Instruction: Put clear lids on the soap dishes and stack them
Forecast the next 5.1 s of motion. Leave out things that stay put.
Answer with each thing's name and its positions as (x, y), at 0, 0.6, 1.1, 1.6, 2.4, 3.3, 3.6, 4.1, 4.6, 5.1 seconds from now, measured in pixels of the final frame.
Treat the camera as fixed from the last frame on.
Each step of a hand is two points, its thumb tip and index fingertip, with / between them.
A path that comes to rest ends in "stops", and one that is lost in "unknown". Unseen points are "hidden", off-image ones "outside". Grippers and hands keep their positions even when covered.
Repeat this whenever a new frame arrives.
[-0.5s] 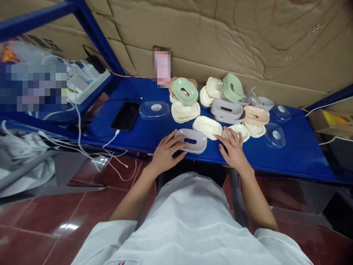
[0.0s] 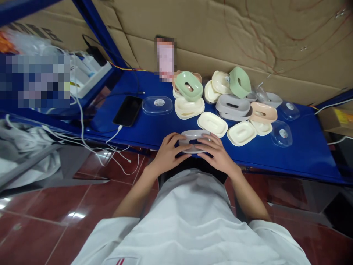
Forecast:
gray slotted soap dish: (196, 141) (180, 133) (174, 124) (198, 132) (197, 133) (198, 137) (196, 137) (198, 137) (196, 138) (178, 130)
cream soap dish base: (212, 124) (211, 129) (204, 133) (199, 141) (197, 135) (198, 139) (196, 139) hidden hidden hidden
clear lid with sticker: (157, 105) (157, 105) (157, 105) (157, 105) (157, 105) (162, 110) (165, 120) (198, 135) (196, 136) (177, 127)
left hand: (187, 153)/(192, 146) (176, 144)/(176, 139) (168, 137)/(167, 132) (192, 145)/(195, 136) (191, 146)/(194, 137) (163, 119)/(165, 109) (164, 131)/(166, 121) (193, 149)/(195, 134) (192, 149)/(195, 135) (174, 141)/(176, 128)
right hand: (198, 153)/(192, 147) (220, 143)/(215, 138) (214, 148)/(209, 141) (204, 148)/(200, 135) (206, 147)/(205, 134) (207, 152)/(203, 142) (206, 151)/(202, 139) (206, 149)/(204, 131) (208, 148)/(204, 133) (219, 149)/(217, 133)

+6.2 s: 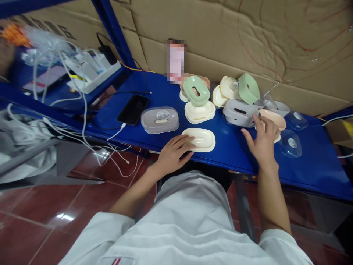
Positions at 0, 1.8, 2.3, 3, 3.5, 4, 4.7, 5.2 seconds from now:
cream soap dish base: (199, 140) (199, 150) stops
gray slotted soap dish: (241, 111) (198, 141) stops
clear lid with sticker: hidden hidden hidden hidden (226, 127) (226, 127) (222, 128) (217, 130)
gray slotted soap dish: (241, 121) (241, 121) (241, 121) (246, 118) (247, 119) (261, 135) (282, 157) (282, 157)
left hand: (191, 152)/(196, 148) (189, 153)/(195, 146) (190, 152)/(196, 145) (190, 152)/(196, 145) (191, 153)/(196, 145) (190, 153)/(196, 145) (190, 152)/(195, 141) (187, 150)/(192, 136)
right hand: (245, 130)/(255, 114) (298, 105)/(301, 95) (263, 149)/(264, 139) (238, 127)/(232, 115) (242, 124)/(243, 111) unknown

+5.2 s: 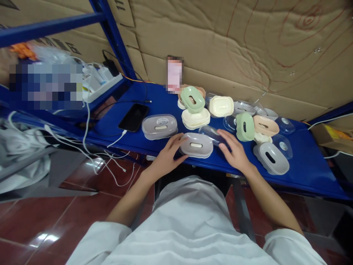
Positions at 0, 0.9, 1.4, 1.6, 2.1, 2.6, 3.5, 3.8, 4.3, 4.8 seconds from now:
gray slotted soap dish: (160, 127) (160, 127) (165, 101) stops
clear lid with sticker: (160, 124) (160, 123) (165, 97) stops
gray slotted soap dish: (196, 145) (194, 144) (181, 138) (170, 134) (161, 116) stops
clear lid with sticker: (212, 135) (194, 141) (181, 135) (170, 131) (161, 113) stops
green slotted soap dish: (245, 127) (245, 127) (245, 127) (245, 127) (247, 122) (216, 138) (198, 145) (198, 145) (196, 138) (204, 146)
cream soap dish base: (196, 118) (196, 118) (196, 118) (196, 118) (196, 118) (196, 118) (196, 118) (197, 121) (205, 149) (203, 156)
left hand: (186, 155)/(190, 141) (163, 139)/(165, 128) (173, 131)/(176, 119) (169, 145)/(172, 135) (175, 130)/(180, 121) (202, 156)/(211, 144) (190, 154)/(192, 150) (188, 155)/(191, 151) (187, 151)/(188, 146) (197, 158)/(199, 153)
right hand: (218, 146)/(215, 133) (198, 157)/(191, 145) (188, 151)/(183, 133) (185, 138)/(179, 122) (225, 132)/(229, 119) (223, 156)/(209, 150) (216, 129)/(212, 120) (202, 124)/(199, 122) (211, 159)/(206, 154) (212, 161)/(208, 150)

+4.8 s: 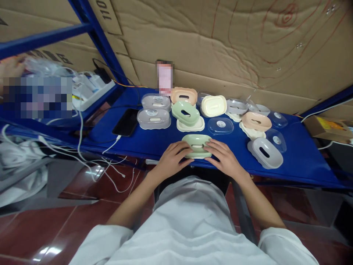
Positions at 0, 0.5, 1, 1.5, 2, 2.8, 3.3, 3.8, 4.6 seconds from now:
green slotted soap dish: (197, 145) (175, 141) (190, 147) (196, 150) (193, 148) (193, 147) (180, 145) (149, 134) (149, 134)
clear lid with sticker: (221, 126) (221, 126) (213, 134) (200, 141) (193, 145) (193, 145) (180, 142) (148, 130) (149, 130)
green slotted soap dish: (185, 113) (185, 113) (185, 113) (185, 113) (185, 113) (185, 113) (185, 113) (185, 113) (188, 124)
cream soap dish base: (191, 124) (191, 124) (191, 124) (191, 124) (191, 124) (191, 124) (191, 124) (191, 124) (194, 141)
gray slotted soap dish: (265, 153) (265, 153) (265, 153) (265, 153) (265, 153) (265, 153) (265, 153) (264, 150) (224, 136)
left hand: (192, 158)/(193, 152) (171, 154)/(173, 150) (182, 156)/(184, 154) (190, 160)/(190, 147) (188, 158)/(189, 144) (187, 157)/(187, 145) (173, 156)/(173, 144) (146, 144)/(141, 133) (189, 149)/(193, 144)
right hand: (207, 159)/(202, 149) (221, 141)/(220, 129) (220, 143)/(219, 133) (215, 153)/(211, 140) (200, 161)/(197, 146) (200, 161)/(198, 146) (205, 161)/(206, 142) (259, 161)/(263, 152) (207, 145)/(203, 133)

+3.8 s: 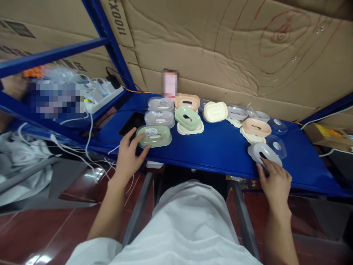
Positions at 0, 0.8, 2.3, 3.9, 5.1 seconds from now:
green slotted soap dish: (188, 118) (191, 128) (195, 146) (195, 144) (158, 101)
cream soap dish base: (190, 128) (196, 144) (196, 155) hidden hidden
clear lid with sticker: (252, 110) (252, 110) (250, 110) (195, 141) (158, 97)
gray slotted soap dish: (265, 155) (225, 140) (225, 140) (225, 140) (222, 140)
left hand: (150, 146)/(147, 135) (191, 152)/(195, 148) (189, 156)/(194, 151) (187, 154)/(186, 142) (168, 121)/(164, 111)
right hand: (260, 166)/(264, 157) (209, 149)/(205, 138) (246, 106)/(253, 108) (202, 158)/(199, 142) (214, 147)/(216, 138)

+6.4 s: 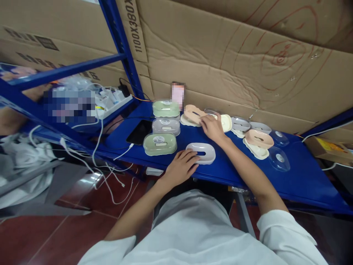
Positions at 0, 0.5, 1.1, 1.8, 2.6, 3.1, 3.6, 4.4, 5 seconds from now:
gray slotted soap dish: (201, 153) (200, 154) (199, 154) (197, 146) (205, 156) (204, 156) (205, 159) (204, 159) (208, 158)
peach slotted soap dish: (195, 115) (240, 152) stops
cream soap dish base: (189, 121) (189, 121) (191, 120) (210, 159) (206, 165) (205, 165) (205, 168) hidden hidden
clear lid with sticker: (279, 158) (279, 158) (279, 158) (279, 158) (279, 158) (279, 157) (236, 149) (205, 157) (209, 155)
left hand: (197, 165)/(200, 159) (196, 165)/(200, 159) (195, 164)/(198, 160) (192, 158)/(196, 150) (199, 166)/(204, 162) (198, 166)/(199, 161) (199, 167)/(201, 152) stops
right hand: (201, 121)/(199, 122) (254, 146)/(249, 144) (195, 126)/(193, 125) (215, 174)/(208, 166) (230, 164)/(225, 156) (270, 159)/(282, 158) (248, 164)/(250, 148) (209, 172)/(206, 156) (211, 173)/(220, 152)

